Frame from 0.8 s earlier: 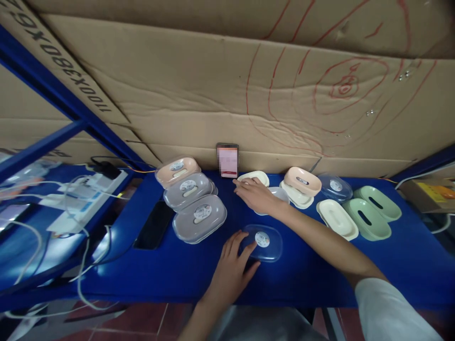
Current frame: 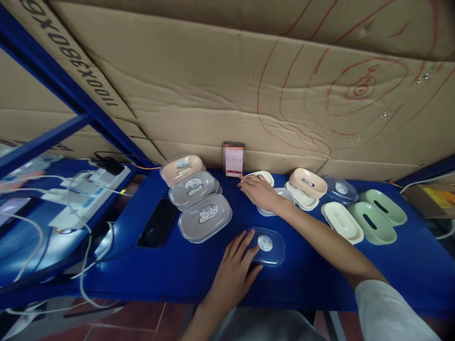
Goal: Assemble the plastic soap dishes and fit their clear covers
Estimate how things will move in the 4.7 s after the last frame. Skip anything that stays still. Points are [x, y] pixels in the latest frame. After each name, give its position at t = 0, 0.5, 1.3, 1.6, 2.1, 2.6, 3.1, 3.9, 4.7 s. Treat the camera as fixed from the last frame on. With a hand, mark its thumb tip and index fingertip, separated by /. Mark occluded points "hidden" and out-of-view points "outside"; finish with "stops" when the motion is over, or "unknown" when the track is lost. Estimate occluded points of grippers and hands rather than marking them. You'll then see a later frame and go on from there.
clear oval cover with sticker: [264, 247] [255, 234] [283, 267] stops
gray slotted soap dish insert: [282, 198] [279, 207] [298, 196] stops
gray slotted soap dish insert: [205, 218] [205, 218] [244, 215] [262, 213] [267, 207] [262, 201] [249, 192] stops
gray slotted soap dish insert: hidden hidden [202, 221] [202, 221] [202, 221] [202, 221] [214, 228] [253, 230] [264, 212]
peach slotted soap dish insert: [308, 183] [308, 183] [308, 183] [308, 183] [308, 183] [311, 183] [322, 185] stops
cream soap dish base: hidden hidden [278, 213] [282, 216] [289, 222] stops
clear oval cover with sticker: [207, 215] [207, 215] [244, 212] [263, 210] [286, 188] [286, 183] [286, 183] hidden hidden
clear oval cover with sticker: hidden hidden [204, 218] [204, 218] [204, 218] [204, 218] [214, 224] [268, 184] [262, 170]
left hand: [257, 263]/[261, 247] [251, 250]/[253, 237] [242, 229]/[240, 209] [260, 225]/[263, 206] [256, 224]/[264, 205] [259, 211]/[262, 204] [211, 244]/[210, 223] [244, 245]/[251, 231] [200, 200]/[192, 187]
right hand: [243, 190]/[239, 187] [277, 222]/[270, 204] [271, 241]/[262, 222] [276, 229]/[273, 204] [300, 200]/[302, 179] [318, 187]/[310, 177] [261, 259]/[250, 243] [276, 198]/[270, 183] [275, 218]/[259, 214]

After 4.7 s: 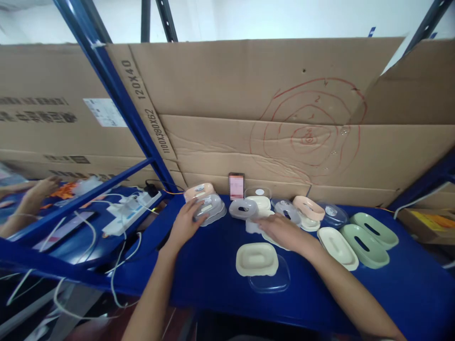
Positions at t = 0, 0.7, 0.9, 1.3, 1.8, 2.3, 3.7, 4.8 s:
gray slotted soap dish insert: [256, 225] [284, 200] [280, 198] [280, 198] hidden hidden hidden hidden
gray slotted soap dish insert: [208, 207] [257, 232] [250, 227] [253, 216] [271, 193] [272, 193] [272, 193] hidden
gray slotted soap dish insert: hidden [208, 213] [208, 213] [208, 213] [216, 213] [212, 238] hidden hidden
peach slotted soap dish insert: [199, 192] [199, 192] [199, 192] [199, 192] [199, 192] [199, 192] [220, 206] [263, 194]
clear oval cover with sticker: [208, 205] [272, 210] [260, 210] [260, 210] hidden hidden hidden hidden
clear oval cover with sticker: [199, 189] [199, 189] [199, 189] [199, 189] [199, 189] [199, 189] [199, 189] [204, 203]
clear oval cover with sticker: hidden [210, 209] [210, 209] [210, 209] [216, 209] [220, 211] [243, 214] [259, 212]
left hand: [208, 212]/[204, 203] [259, 255]/[261, 232] [252, 242]/[260, 231] [255, 238]/[261, 227] [220, 215]/[221, 205] [224, 212]/[224, 209] [222, 208]/[223, 203] [204, 211]/[199, 197]
right hand: [262, 227]/[251, 225] [279, 205]/[271, 197] [265, 215]/[259, 207] [251, 246]/[246, 232] [281, 207]/[269, 201] [226, 239]/[219, 236] [247, 215]/[241, 207] [263, 197]/[258, 190]

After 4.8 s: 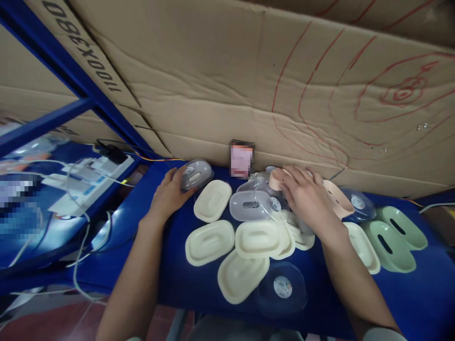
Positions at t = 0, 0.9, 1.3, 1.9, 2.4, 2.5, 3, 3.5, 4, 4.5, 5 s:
clear oval cover with sticker: [282, 290] [282, 290] [282, 290] [282, 290] [282, 290] [282, 290] [282, 290] [312, 291] [349, 317] stops
gray slotted soap dish insert: [311, 216] [311, 216] [311, 216] [311, 216] [311, 216] [311, 216] [311, 216] [311, 216] [311, 216] [311, 216] [320, 226]
gray slotted soap dish insert: hidden [251, 199] [258, 193] [302, 179] stops
peach slotted soap dish insert: [283, 179] [302, 181] [302, 181] hidden hidden hidden hidden hidden hidden hidden hidden
cream soap dish base: [361, 247] [361, 247] [361, 247] [356, 245] [346, 249] stops
cream soap dish base: [242, 274] [242, 274] [242, 274] [242, 274] [241, 261] [242, 262] [235, 256] [233, 278] [242, 292] [219, 277] [219, 277]
cream soap dish base: [257, 239] [257, 239] [257, 239] [257, 239] [257, 239] [257, 239] [257, 239] [257, 239] [262, 246] [279, 258] [275, 278]
left hand: [196, 188]/[187, 168] [247, 219]/[252, 198] [250, 224]/[248, 192] [248, 242]/[260, 220] [229, 274]/[248, 257] [229, 276]/[249, 259] [225, 276]/[237, 271] [225, 297]/[228, 296] [237, 306]/[238, 303] [256, 331]/[269, 316] [271, 308]/[273, 304]
right hand: [283, 185]/[275, 172] [269, 209]/[262, 201] [265, 211]/[260, 197] [352, 234]/[356, 218] [379, 246]/[385, 232] [380, 246]/[384, 234] [289, 320]/[278, 295] [315, 312]/[309, 285] [276, 269]/[265, 259] [299, 280]/[290, 261] [321, 243]/[321, 228]

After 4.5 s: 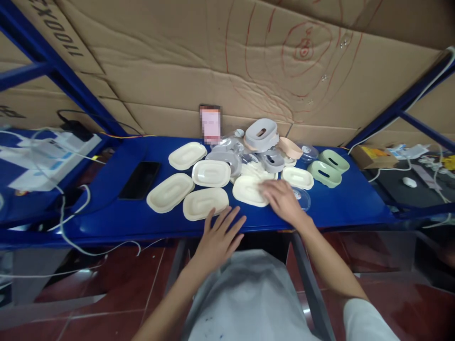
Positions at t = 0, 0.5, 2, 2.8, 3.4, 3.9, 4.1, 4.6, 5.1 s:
gray slotted soap dish insert: [271, 160] [276, 162] [249, 207] [247, 208] [244, 207] [244, 207] [244, 207] [308, 195] [335, 197]
cream soap dish base: [205, 204] [205, 204] [205, 204] [205, 204] [205, 204] [205, 204] [205, 204] [202, 201] [237, 210]
cream soap dish base: [251, 190] [250, 205] [249, 211] hidden hidden hidden hidden hidden hidden
clear oval cover with sticker: hidden hidden [276, 169] [249, 203] [247, 204] [247, 204] [247, 204] [308, 193] [335, 194]
left hand: [238, 234]/[245, 221] [247, 219]/[249, 218] [242, 225]/[247, 217] [240, 224]/[242, 203] [239, 223]/[236, 207] [241, 224]/[233, 214] [240, 223]/[233, 215] [210, 217]/[211, 204] [233, 225]/[238, 218]
right hand: [264, 194]/[258, 188] [278, 172]/[278, 165] [272, 189]/[273, 171] [261, 233]/[255, 202] [254, 227]/[245, 208] [253, 226]/[245, 208] [254, 226]/[245, 209] [308, 216]/[321, 198] [322, 206]/[326, 190]

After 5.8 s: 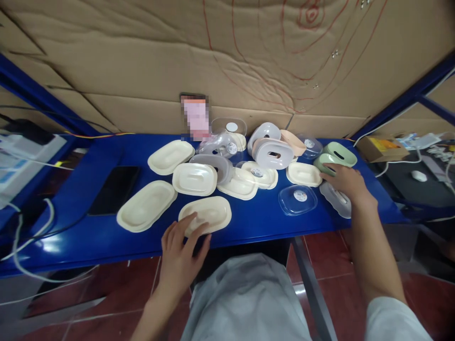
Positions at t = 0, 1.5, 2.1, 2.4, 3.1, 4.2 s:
clear oval cover with sticker: [297, 200] [297, 200] [295, 204] [286, 210] [237, 227] [373, 191]
green slotted soap dish insert: [327, 166] [236, 227] [238, 224] [240, 226] [237, 231] [373, 194]
cream soap dish base: [205, 215] [239, 235] [240, 225] [241, 227] hidden hidden
cream soap dish base: [195, 179] [195, 179] [195, 179] [195, 179] [195, 179] [200, 205]
left hand: [206, 234]/[209, 225] [228, 242]/[228, 227] [229, 242]/[230, 226] [229, 241]/[227, 220] [233, 243]/[223, 216] [209, 231]/[215, 220]
right hand: [320, 174]/[324, 166] [252, 239]/[240, 227] [290, 215]/[291, 194] [287, 224]/[288, 201] [251, 244]/[237, 227] [365, 199]/[384, 183]

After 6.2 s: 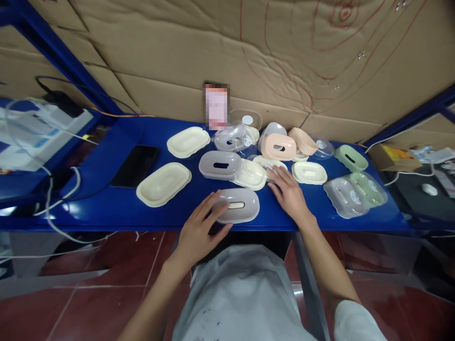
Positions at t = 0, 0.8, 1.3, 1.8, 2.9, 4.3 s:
gray slotted soap dish insert: [236, 206] [233, 207] [236, 205] [238, 204] [158, 125] [164, 130]
cream soap dish base: [188, 142] [188, 142] [188, 142] [188, 142] [188, 142] [242, 208]
clear oval cover with sticker: [269, 168] [233, 204] [238, 202] [240, 200] [157, 120] [164, 126]
left hand: [228, 222]/[231, 204] [230, 224]/[220, 199] [232, 222]/[224, 195] [234, 220]/[226, 194] [165, 139]/[130, 119] [218, 218]/[227, 207]
right hand: [271, 184]/[268, 168] [249, 221]/[233, 211] [250, 221]/[243, 204] [251, 219]/[244, 204] [249, 220]/[244, 200] [280, 196]/[278, 179]

